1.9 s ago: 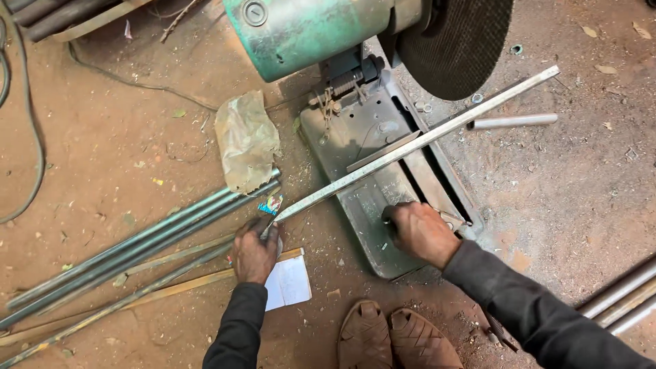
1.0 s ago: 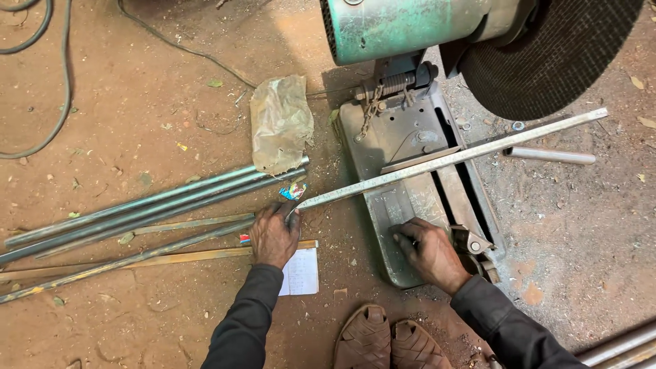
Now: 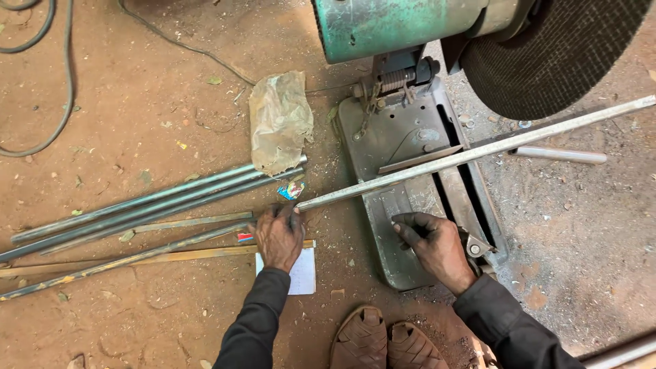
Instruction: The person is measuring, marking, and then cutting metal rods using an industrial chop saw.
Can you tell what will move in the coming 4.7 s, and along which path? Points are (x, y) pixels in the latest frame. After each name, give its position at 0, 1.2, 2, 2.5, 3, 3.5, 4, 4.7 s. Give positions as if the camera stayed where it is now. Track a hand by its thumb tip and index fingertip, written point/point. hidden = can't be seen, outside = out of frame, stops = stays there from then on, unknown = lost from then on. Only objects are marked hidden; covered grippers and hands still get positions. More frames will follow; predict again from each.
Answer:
long metal rod: (310, 206) (317, 199) (318, 199) (331, 196) (331, 196) (331, 196) (323, 197) (330, 195)
round tape measure: (298, 210) (315, 204) (315, 202) (332, 254) (335, 270) (365, 276) (404, 261) (410, 262)
left hand: (296, 211)/(292, 203) (311, 199)/(309, 193) (313, 199)/(309, 192) (343, 230)/(341, 226) (371, 252)/(365, 258) (375, 233)/(372, 237) (256, 234)/(233, 217) (235, 233)/(219, 222)
right hand: (399, 229)/(395, 220) (370, 192)/(373, 182) (409, 243)/(411, 222) (419, 293)/(423, 296) (419, 298)/(430, 300) (393, 324)/(396, 263) (412, 287)/(406, 249) (464, 301)/(473, 314)

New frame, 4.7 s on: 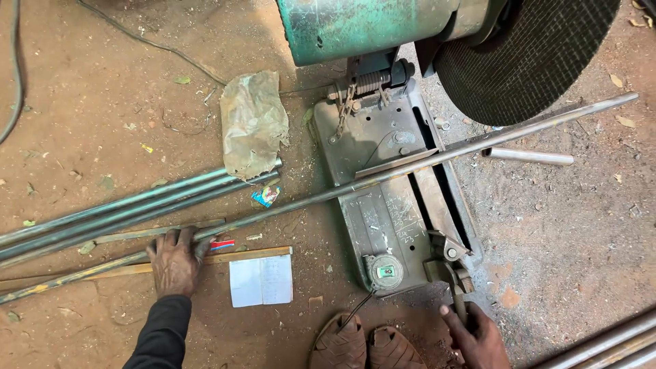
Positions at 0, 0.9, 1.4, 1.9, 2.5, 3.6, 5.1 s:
long metal rod: (313, 200) (316, 199) (314, 196) (314, 198) (322, 201) (338, 191) (337, 185)
left hand: (212, 240)/(195, 228) (212, 242)/(194, 229) (214, 237)/(197, 226) (216, 237)/(199, 227) (222, 236)/(206, 229) (287, 215)/(267, 207) (318, 197)/(299, 189)
right hand: (445, 308)/(455, 319) (460, 300)/(477, 298) (467, 294)/(465, 312) (461, 297)/(469, 316) (456, 306)/(462, 319) (455, 299)/(471, 299) unknown

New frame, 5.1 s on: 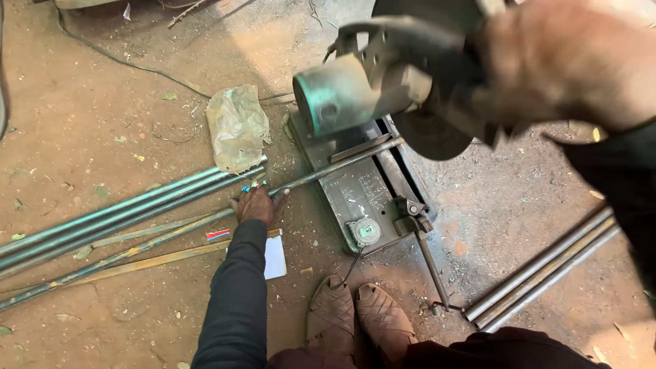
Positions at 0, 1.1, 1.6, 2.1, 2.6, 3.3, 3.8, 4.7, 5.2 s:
green chop saw head with cutting disc and handle: hidden (406, 109) (413, 77) (400, 104) (405, 109) (400, 110) (398, 110) (399, 115) (399, 119)

